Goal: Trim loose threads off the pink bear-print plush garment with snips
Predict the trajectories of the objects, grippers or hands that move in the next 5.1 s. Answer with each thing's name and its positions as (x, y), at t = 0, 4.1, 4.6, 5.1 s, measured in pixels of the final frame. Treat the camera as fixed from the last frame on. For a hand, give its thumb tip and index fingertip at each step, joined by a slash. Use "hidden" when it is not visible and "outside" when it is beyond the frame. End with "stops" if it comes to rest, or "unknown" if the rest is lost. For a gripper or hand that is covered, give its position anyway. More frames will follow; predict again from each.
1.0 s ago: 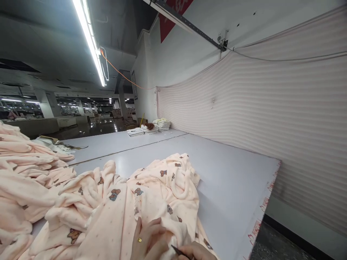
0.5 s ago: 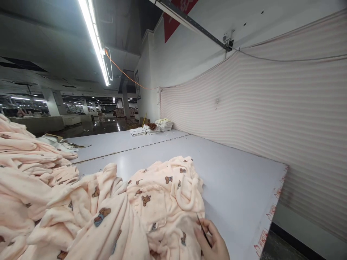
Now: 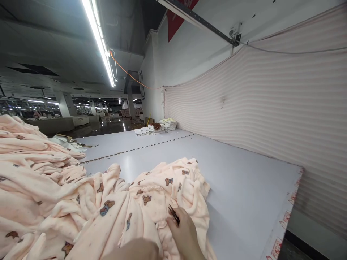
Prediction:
black thread snips: (174, 214) (203, 217) (219, 208) (221, 215)
pink bear-print plush garment: (144, 224) (156, 208) (163, 210) (159, 213)
right hand: (171, 218)/(170, 218) (197, 212)/(193, 208) (210, 203)/(209, 211) (214, 211)/(211, 215)

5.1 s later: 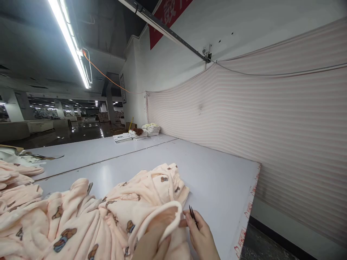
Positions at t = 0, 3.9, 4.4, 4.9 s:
black thread snips: (194, 217) (178, 220) (165, 210) (154, 240)
pink bear-print plush garment: (133, 227) (134, 215) (128, 229) (127, 231)
left hand: (168, 236)/(174, 221) (159, 210)/(160, 219) unknown
right hand: (187, 215)/(185, 219) (172, 218)/(174, 223) (161, 206)/(158, 203) (147, 239)/(146, 241)

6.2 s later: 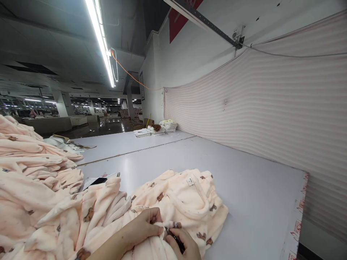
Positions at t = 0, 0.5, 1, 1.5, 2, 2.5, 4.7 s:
black thread snips: (176, 240) (204, 195) (212, 211) (224, 235) (233, 214) (238, 200) outside
pink bear-print plush garment: (160, 224) (163, 217) (171, 220) (171, 226) (180, 220) (187, 215) (194, 225)
left hand: (161, 232)/(157, 226) (168, 247)/(170, 246) (203, 252)/(205, 236) (199, 229)/(204, 228) unknown
right hand: (168, 235)/(167, 232) (200, 195)/(203, 189) unknown

